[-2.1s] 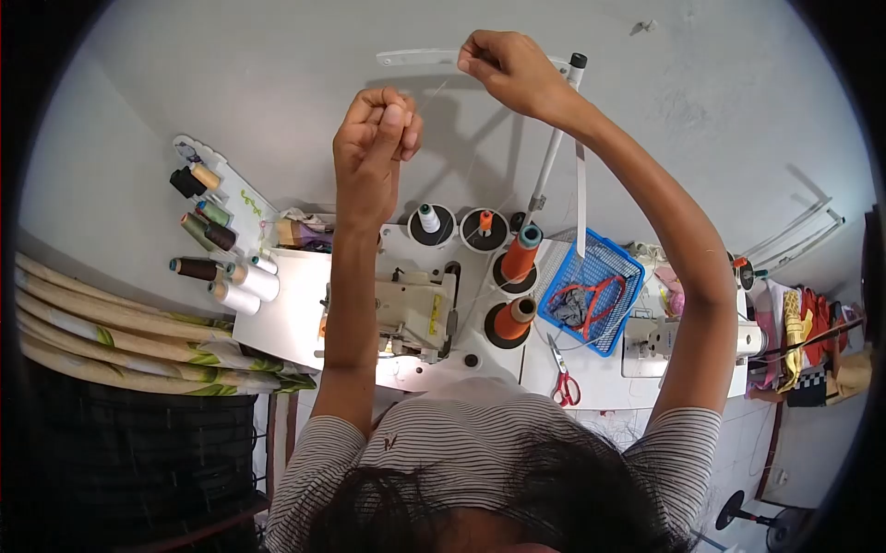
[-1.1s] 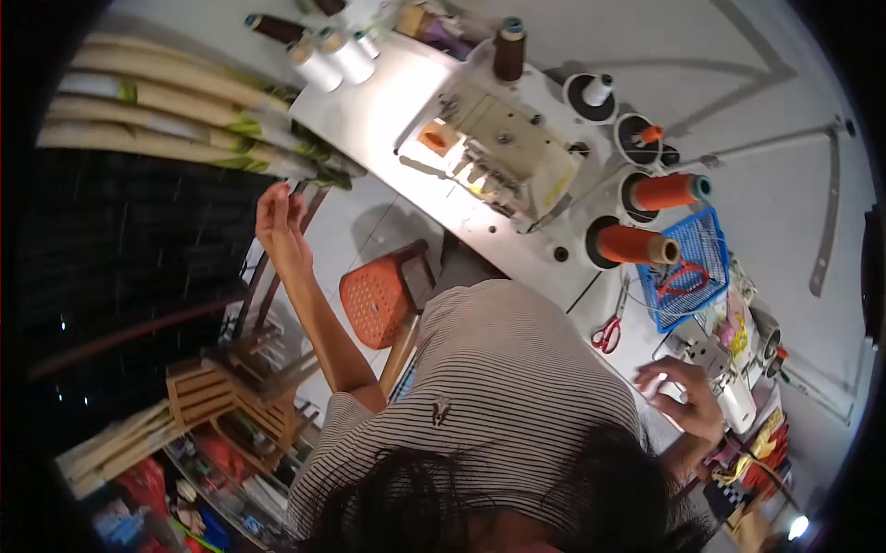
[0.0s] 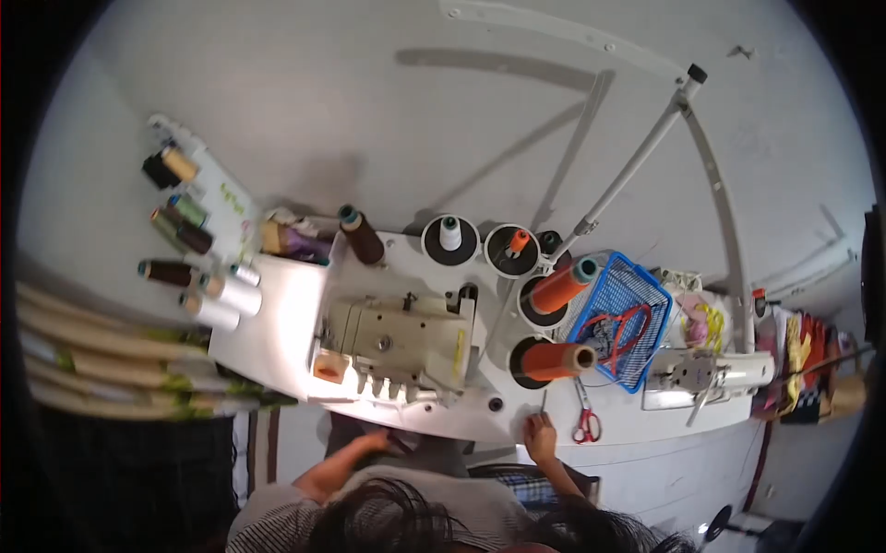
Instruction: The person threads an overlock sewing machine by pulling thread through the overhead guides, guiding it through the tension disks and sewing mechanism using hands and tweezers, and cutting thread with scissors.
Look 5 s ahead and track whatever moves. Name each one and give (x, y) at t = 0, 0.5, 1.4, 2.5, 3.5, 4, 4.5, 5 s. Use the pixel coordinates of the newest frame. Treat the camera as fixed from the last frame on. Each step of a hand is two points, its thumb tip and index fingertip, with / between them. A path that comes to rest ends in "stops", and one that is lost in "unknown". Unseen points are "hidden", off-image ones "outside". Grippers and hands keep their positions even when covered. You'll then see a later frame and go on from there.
left hand: (397, 448)/(401, 440) (379, 461)/(384, 450) (429, 463)/(441, 458) (423, 424)/(431, 417) unknown
right hand: (527, 422)/(529, 419) (523, 416)/(530, 413) (427, 519)/(435, 504) (445, 507)/(451, 497) (468, 495)/(470, 489) (448, 482)/(455, 469) (442, 453)/(449, 446) (364, 453)/(360, 444)

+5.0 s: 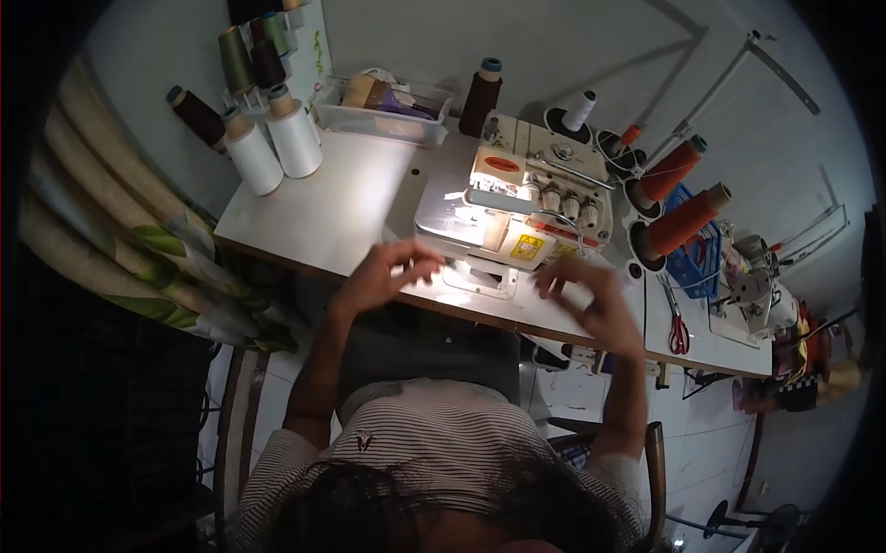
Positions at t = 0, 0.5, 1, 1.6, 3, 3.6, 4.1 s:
small white thread cone: (617, 280) (617, 280) (617, 280) (617, 280) (710, 313) (705, 310) (703, 307)
left hand: (434, 269)/(439, 263) (475, 200)/(465, 173) (468, 201)/(464, 178) (462, 200)/(466, 185) (480, 211)/(484, 195) (477, 208)/(472, 192) (476, 209)/(466, 193)
right hand: (544, 296)/(538, 280) (485, 111)/(500, 115) (477, 105)/(501, 108) (485, 108)/(501, 118) (702, 310)/(715, 310) (701, 309)/(722, 315) (618, 246)/(622, 237)

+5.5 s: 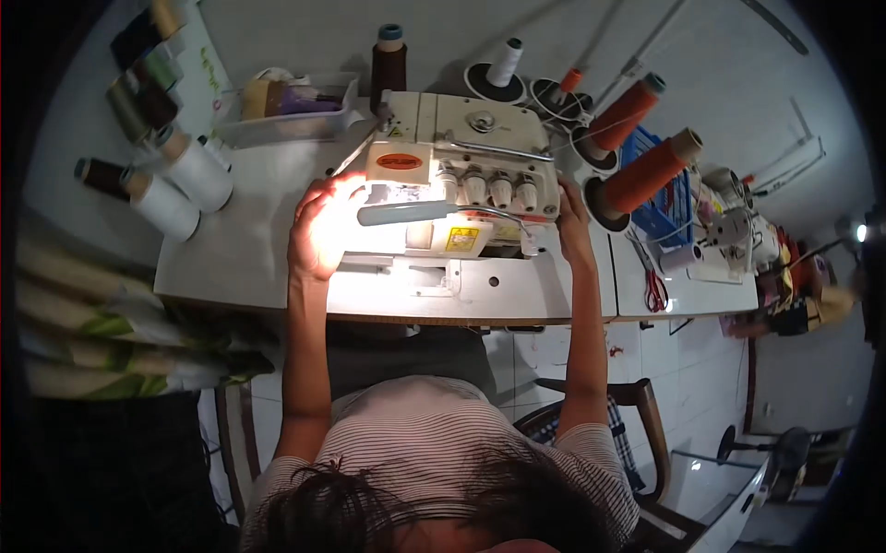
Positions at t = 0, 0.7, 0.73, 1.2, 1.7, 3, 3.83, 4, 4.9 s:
left hand: (323, 197)/(336, 192) (350, 202)/(366, 196) (346, 199)/(364, 194) (346, 191)/(360, 190) (364, 197)/(367, 184) (365, 239)/(371, 238) (286, 412)/(286, 414) (283, 325)/(284, 323) (317, 187)/(328, 196)
right hand: (562, 188)/(551, 177) (562, 180)/(546, 185) (562, 180)/(546, 185) (553, 187)/(552, 183) (569, 205)/(573, 199) (363, 87)/(390, 94) (377, 97)/(393, 93) (379, 107)/(388, 97) (463, 341)/(432, 279)

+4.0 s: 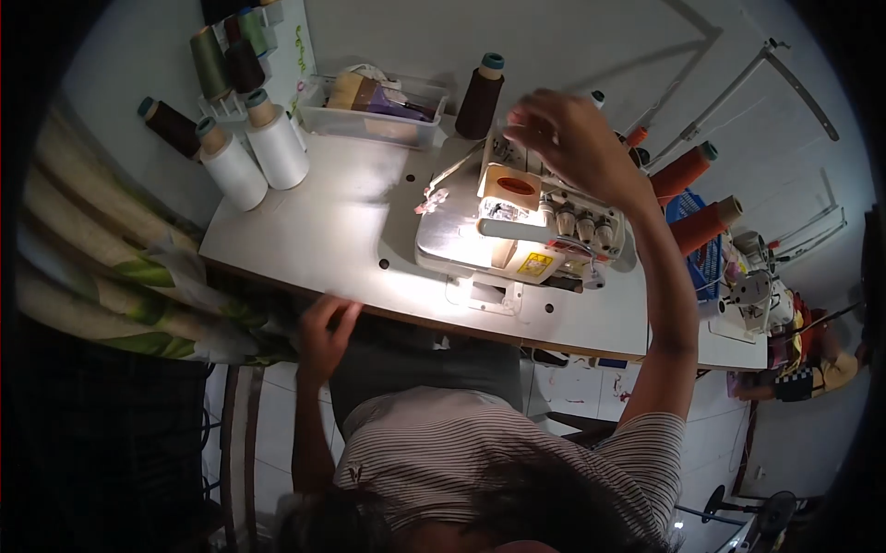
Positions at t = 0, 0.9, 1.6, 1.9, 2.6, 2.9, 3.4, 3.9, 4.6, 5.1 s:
strands of sewing thread: hidden hidden (385, 319) hidden hidden hidden hidden (449, 232) (469, 207) (459, 234)
left hand: (356, 313)/(357, 311) (424, 189)/(435, 200) (307, 393)/(303, 399) (284, 409)/(273, 405) (467, 229)/(470, 209) (466, 223)/(464, 205) (449, 220)/(463, 204) (435, 245)/(429, 244) (448, 200)/(455, 205) (445, 158)/(452, 166)
right hand: (517, 136)/(522, 129) (568, 344)/(563, 288) (559, 304)/(550, 293) (558, 311)/(548, 302) (564, 353)/(557, 343) (563, 353)/(555, 344) (547, 343)/(540, 336) (475, 261)/(475, 249) (487, 282)/(486, 269) (505, 277)/(509, 275)

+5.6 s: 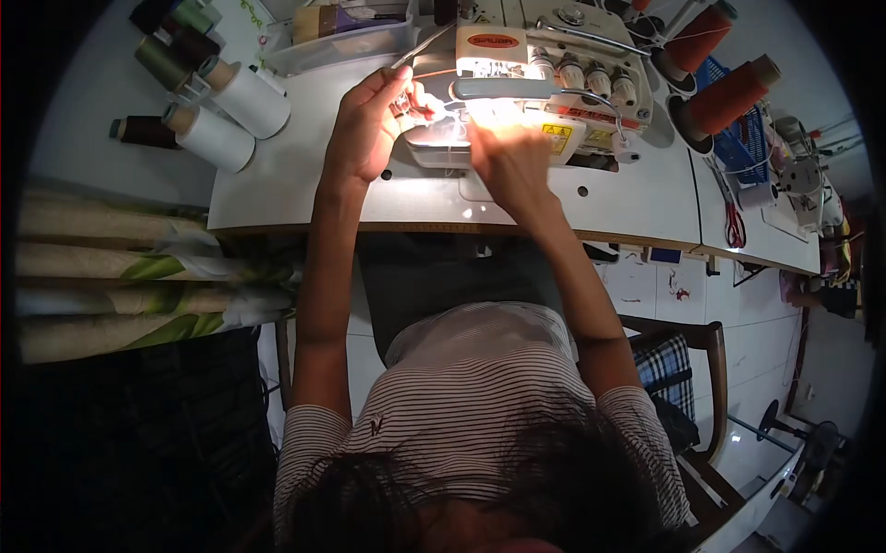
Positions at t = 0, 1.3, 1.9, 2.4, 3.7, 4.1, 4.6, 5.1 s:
strands of sewing thread: (433, 75) (442, 85) (447, 82) (448, 82) (441, 84) (419, 115) (406, 123) (408, 125)
left hand: (401, 72)/(413, 84) (422, 91)/(433, 93) (416, 81)/(434, 75) (421, 78)/(435, 81) (413, 84)/(423, 90) (364, 108)/(371, 123) (216, 214)/(224, 224) (220, 211)/(230, 219)
right hand: (473, 139)/(477, 135) (567, 113)/(581, 119) (568, 121)/(572, 124) (543, 162)/(544, 153) (510, 236)/(500, 210) (527, 204)/(520, 199) (578, 140)/(566, 128) (519, 215)/(507, 189)

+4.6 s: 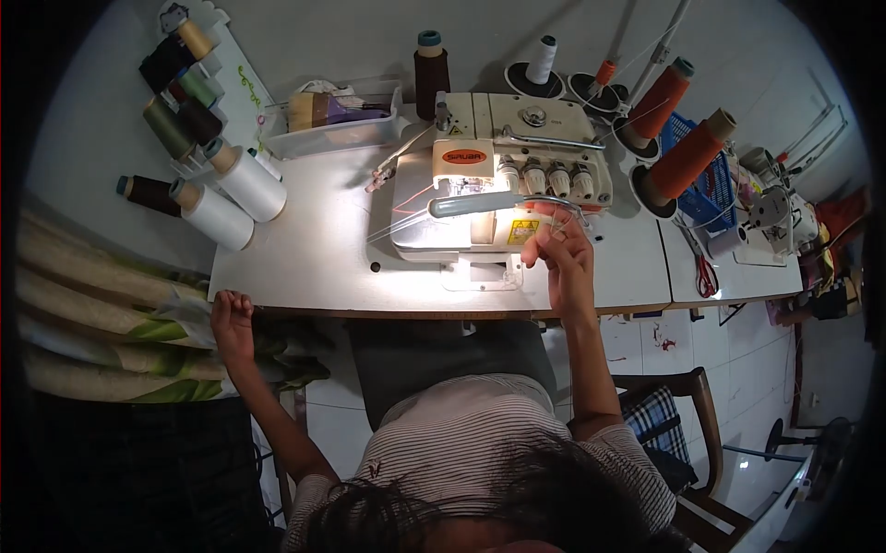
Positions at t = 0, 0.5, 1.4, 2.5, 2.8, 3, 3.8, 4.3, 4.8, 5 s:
strands of sewing thread: (392, 227) (393, 226) (407, 216) (396, 231) (396, 231) (397, 231) (395, 234) (394, 232) (412, 219) (391, 220)
left hand: (222, 293)/(229, 303) (225, 290)/(234, 298) (402, 259)/(387, 238) (324, 220)/(335, 240) (283, 246)/(294, 261) (229, 291)/(241, 301) (220, 315)/(229, 322) (260, 300)/(255, 307) (386, 257)/(383, 259) (333, 256)/(350, 266)
right hand: (541, 236)/(530, 225) (493, 305)/(481, 283) (538, 243)/(546, 213) (488, 309)/(471, 278) (518, 263)/(506, 249) (523, 241)/(516, 229) (497, 278)/(487, 261) (519, 238)/(522, 208) stops

